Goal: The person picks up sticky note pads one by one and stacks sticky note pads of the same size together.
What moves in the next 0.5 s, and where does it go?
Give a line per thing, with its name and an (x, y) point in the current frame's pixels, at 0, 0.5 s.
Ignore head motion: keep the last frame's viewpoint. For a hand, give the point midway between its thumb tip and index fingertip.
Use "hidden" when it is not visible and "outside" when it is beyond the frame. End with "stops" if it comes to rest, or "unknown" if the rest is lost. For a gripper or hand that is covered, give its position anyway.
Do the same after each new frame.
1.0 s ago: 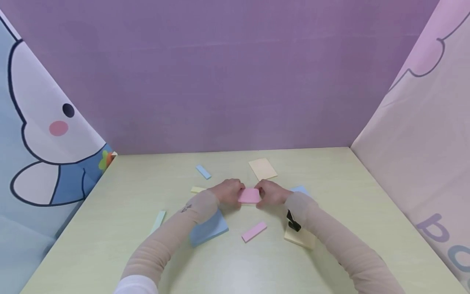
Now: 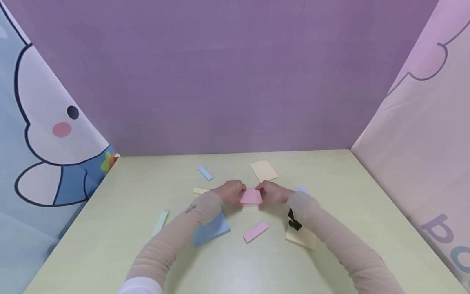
right hand: (256, 201) (272, 188)

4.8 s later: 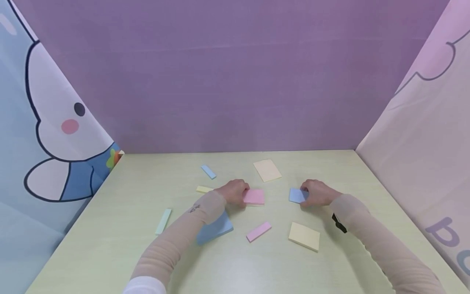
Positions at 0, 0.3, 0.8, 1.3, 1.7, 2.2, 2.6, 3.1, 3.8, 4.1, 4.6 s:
medium blue sticky note pad: (299, 195) (299, 195) (296, 193) (290, 189) (283, 188) (268, 189) (261, 192) (256, 195) stops
right hand: (299, 198) (299, 197) (297, 195) (291, 191) (283, 190) (267, 191) (261, 195) (256, 198) stops

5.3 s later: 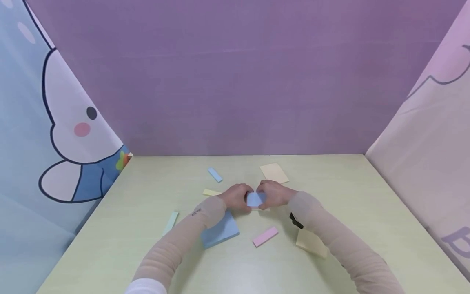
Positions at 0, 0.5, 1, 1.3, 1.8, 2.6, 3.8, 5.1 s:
pale orange sticky note pad: (311, 243) (311, 243) (311, 243) (311, 243) (311, 243) (311, 243) (311, 242) (298, 211)
right hand: (256, 202) (256, 203) (256, 203) (257, 202) (256, 202) (266, 196) (299, 242) (287, 213)

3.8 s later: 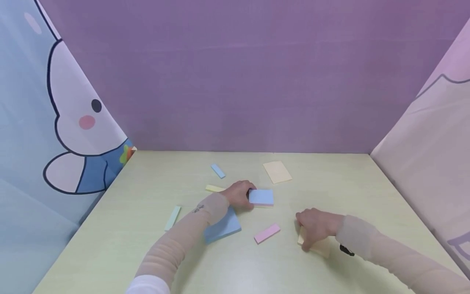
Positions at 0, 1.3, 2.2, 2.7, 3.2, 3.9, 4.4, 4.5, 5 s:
pale orange sticky note pad: (314, 241) (301, 210) (300, 211) (299, 211) (299, 211) (297, 210) (296, 207) (295, 206) (292, 202)
right hand: (301, 241) (290, 211) (291, 213) (297, 214) (297, 213) (297, 213) (295, 210) (294, 209) (291, 204)

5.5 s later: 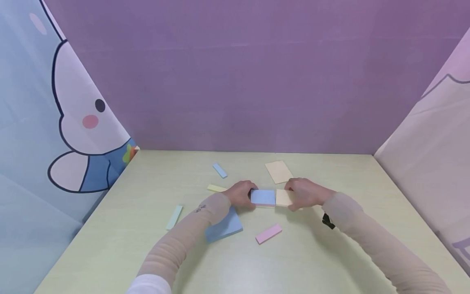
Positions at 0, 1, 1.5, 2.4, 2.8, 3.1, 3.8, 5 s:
pale orange sticky note pad: (288, 198) (279, 195) (275, 195) (266, 194) (265, 195) stops
right hand: (287, 201) (278, 199) (274, 199) (265, 197) stops

